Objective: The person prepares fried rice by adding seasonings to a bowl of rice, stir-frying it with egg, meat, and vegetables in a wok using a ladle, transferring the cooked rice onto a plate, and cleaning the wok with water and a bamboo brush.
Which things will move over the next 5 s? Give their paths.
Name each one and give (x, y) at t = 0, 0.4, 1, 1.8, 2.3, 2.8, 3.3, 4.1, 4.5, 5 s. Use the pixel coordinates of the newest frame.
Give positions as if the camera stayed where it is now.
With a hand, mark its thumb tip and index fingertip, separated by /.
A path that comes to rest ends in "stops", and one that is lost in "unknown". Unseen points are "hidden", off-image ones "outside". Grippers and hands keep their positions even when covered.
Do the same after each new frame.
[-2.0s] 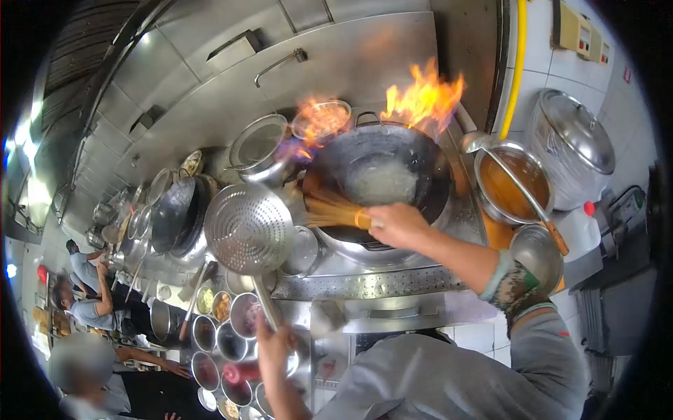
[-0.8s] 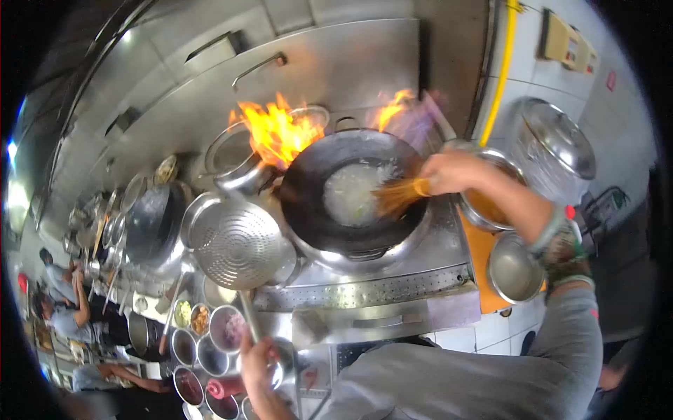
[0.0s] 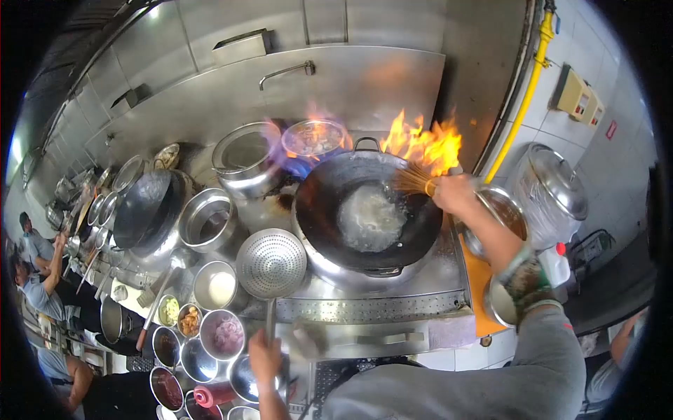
bamboo wok brush: (419, 183) (408, 216) (407, 243) (384, 230) (380, 251) (434, 213) (414, 206) (478, 247) (455, 274) (441, 295)
black iron wok: (368, 210) (368, 210) (368, 210) (368, 210) (368, 210) (368, 210) (368, 210) (371, 214) (288, 174) (240, 137)
gray-white cloth: (305, 341) (305, 341) (305, 341) (305, 341) (306, 337) (304, 337) (363, 282) (354, 290) (285, 242) (234, 177)
left hand: (277, 341)/(263, 331) (341, 388)/(335, 376) (396, 353)/(392, 346) (385, 366)/(377, 364) (311, 341)/(293, 334) (304, 333)/(302, 329) (357, 259)/(370, 266) (360, 279)/(364, 273) (286, 222)/(293, 222) (239, 160)/(236, 157)
right hand: (434, 196)/(432, 194) (427, 220)/(427, 212) (435, 247)/(428, 229) (407, 250)/(397, 232) (421, 256)/(411, 241) (457, 218)/(450, 211) (443, 213)/(439, 207) (507, 291)/(509, 269) (479, 313)/(482, 295) (456, 333)/(462, 318)

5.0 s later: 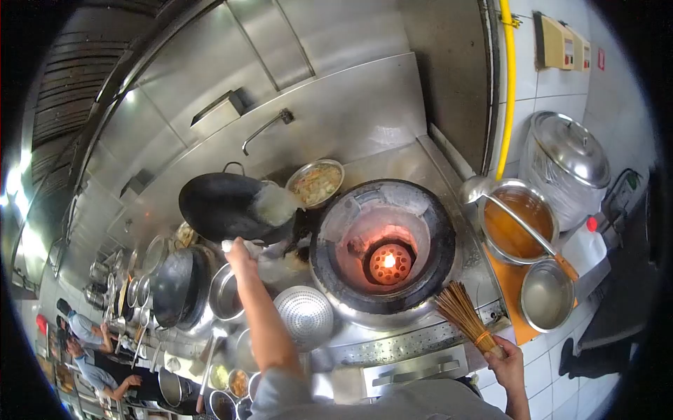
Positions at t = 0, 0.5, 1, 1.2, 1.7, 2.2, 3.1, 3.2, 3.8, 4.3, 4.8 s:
bamboo wok brush: (469, 320) (478, 309) (481, 302) (478, 314) stops
black iron wok: (240, 209) (239, 180) (255, 183) (291, 207) (387, 252) (386, 250) (387, 257) (387, 257) (387, 257) (387, 257) (382, 252)
gray-white cloth: (246, 249) (235, 205) (244, 211) (290, 256) (407, 296) (412, 304) (341, 386) (349, 382) stops
steel ladle with wooden handle: (517, 218) (517, 218) (517, 218) (517, 218) (496, 202) (468, 183) (271, 224) (267, 226) (343, 216) (472, 220) (497, 241)
left hand: (242, 237)/(240, 234) (246, 197)/(234, 207) (242, 196)/(245, 199) (269, 244)/(278, 245) (392, 305)/(399, 303) (394, 312)/(404, 306) (365, 403)/(349, 397) (376, 412)/(373, 406) (430, 362)/(422, 361) (433, 397)/(428, 394) (421, 322)/(415, 318)
right hand: (488, 356)/(494, 338) (489, 352)/(499, 333) (488, 349)/(495, 324) (523, 307)/(530, 282) (478, 296)/(469, 257) (478, 291)/(471, 251) (277, 245)/(278, 241) (272, 236)/(274, 235) (369, 227)/(353, 240) (528, 251)/(514, 238) (563, 304)/(552, 274)

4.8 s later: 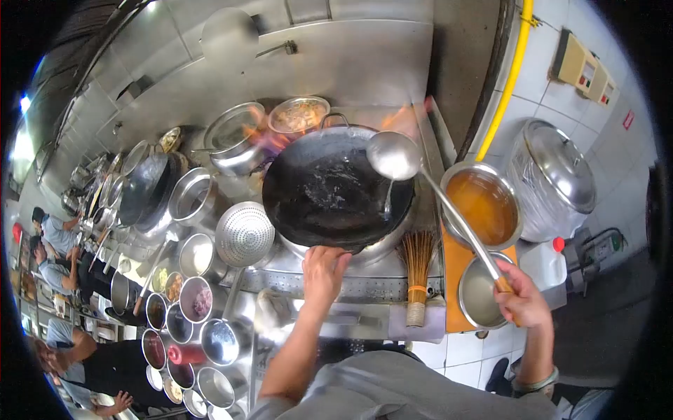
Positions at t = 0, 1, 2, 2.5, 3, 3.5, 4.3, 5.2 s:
bamboo wok brush: (417, 277) (417, 277) (339, 187) (337, 195) (330, 211) (371, 198) (413, 138) (416, 266)
black iron wok: (338, 189) (331, 191) (331, 191) (331, 191) (331, 191) (331, 191) (329, 188) (279, 105)
gray-white cloth: (274, 308) (274, 308) (274, 308) (274, 308) (274, 308) (269, 314) (355, 248) hidden
steel ladle with wooden handle: (447, 205) hidden (477, 199) stops
left hand: (347, 259)/(342, 253) (274, 348)/(269, 337) (271, 357)/(264, 346) (275, 355)/(271, 343) (272, 357)/(268, 344) (264, 350)/(261, 336) (369, 255)/(354, 254) (225, 104)/(222, 98)
right hand: (501, 299)/(498, 262) (373, 276)/(370, 258) (349, 193)/(350, 185) (358, 198)/(359, 195) (355, 223)/(348, 208) (384, 198)/(383, 191) (431, 176)/(434, 158) (414, 311)/(425, 295)

